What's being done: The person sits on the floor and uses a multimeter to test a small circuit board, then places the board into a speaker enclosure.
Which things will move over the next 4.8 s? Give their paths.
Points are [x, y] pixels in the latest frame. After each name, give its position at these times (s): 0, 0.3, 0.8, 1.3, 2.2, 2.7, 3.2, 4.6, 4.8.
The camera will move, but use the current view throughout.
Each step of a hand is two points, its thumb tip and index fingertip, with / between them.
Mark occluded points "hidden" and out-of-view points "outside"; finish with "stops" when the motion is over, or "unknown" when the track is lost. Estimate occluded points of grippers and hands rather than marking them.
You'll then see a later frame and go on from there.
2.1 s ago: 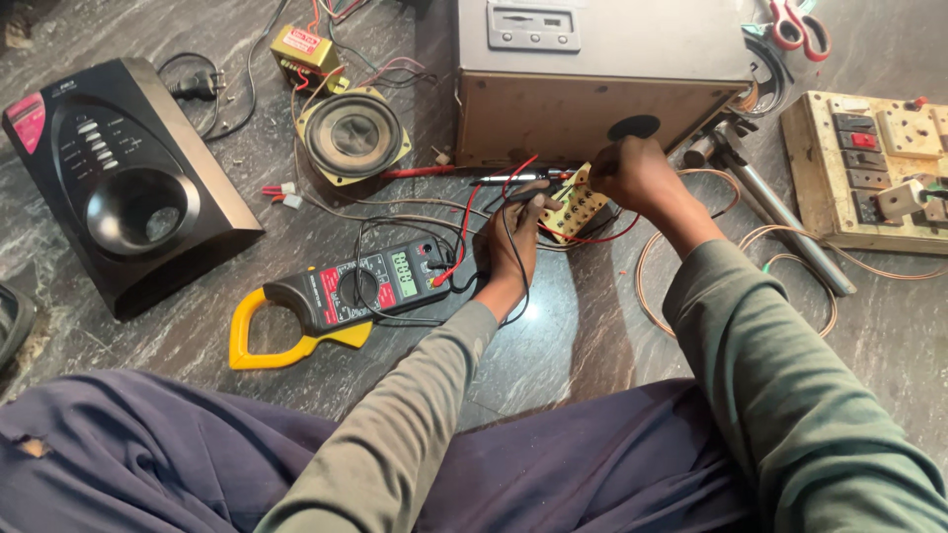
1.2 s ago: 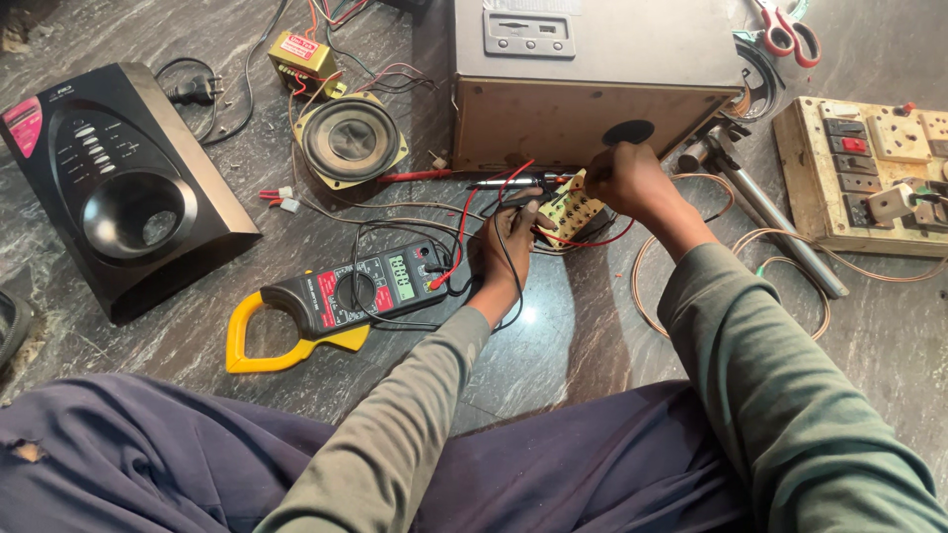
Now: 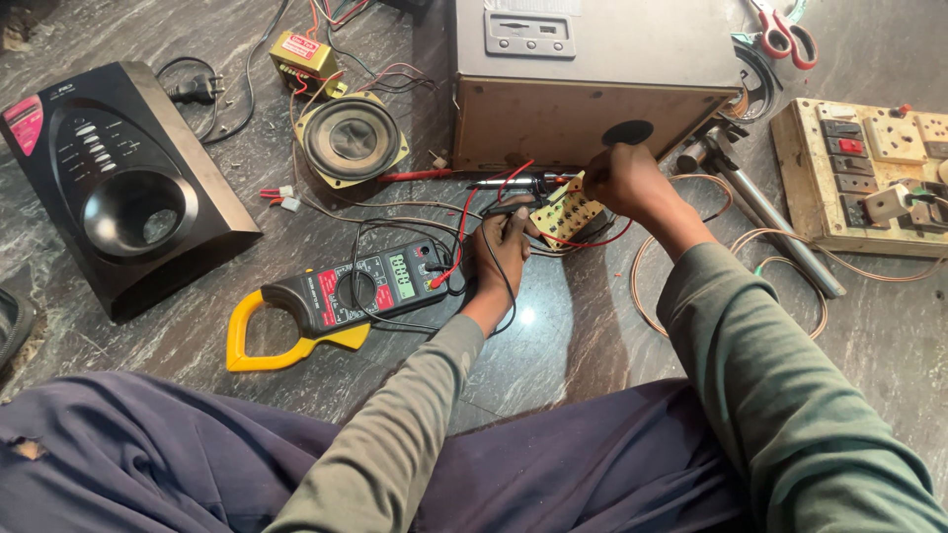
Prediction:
black multimeter probe: [510, 207] [507, 210] [503, 213] [499, 211] [517, 226] [475, 198] [481, 211] [515, 237] [517, 236]
red multimeter probe: hidden hidden [570, 178] [565, 179] [528, 199] [503, 212] [495, 213] [592, 185] [589, 185]
left hand: [526, 209]/[533, 200] [523, 210]/[531, 203] [518, 213]/[524, 209] [511, 210]/[519, 205] [521, 236]/[534, 208] [483, 229]/[478, 198] [475, 239]/[474, 220] [521, 232]/[524, 220] [524, 234]/[527, 219]
right hand: [592, 185]/[588, 180] [595, 185]/[589, 182] [591, 184]/[588, 182] [596, 181]/[592, 178] [586, 229]/[588, 221] [503, 224]/[500, 227] [488, 219]/[490, 228] [601, 182]/[599, 179] [598, 182]/[597, 179]

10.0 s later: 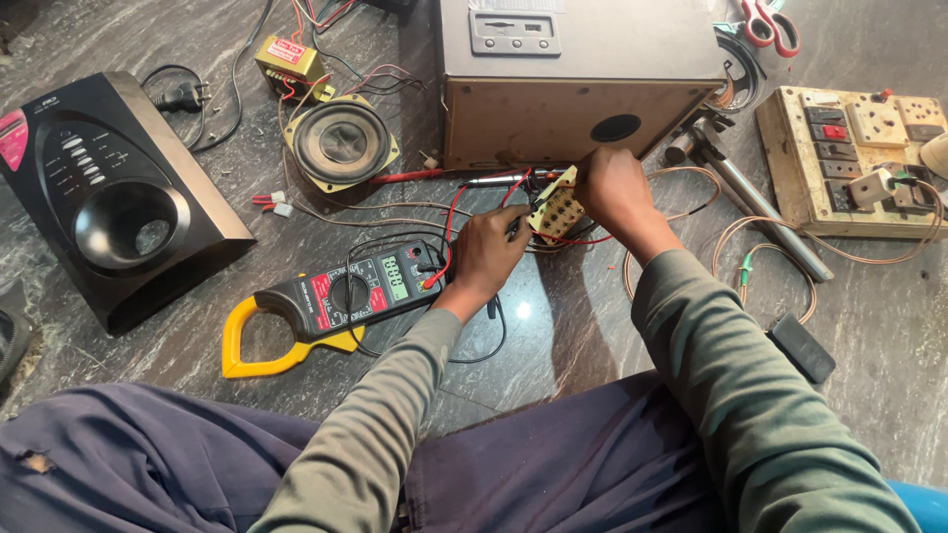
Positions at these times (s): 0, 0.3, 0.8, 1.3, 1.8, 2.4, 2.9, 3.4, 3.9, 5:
left hand: [525, 220]/[526, 208] [526, 220]/[527, 209] [529, 221]/[529, 207] [527, 216]/[528, 204] [527, 212]/[528, 201] [527, 206]/[528, 195] stops

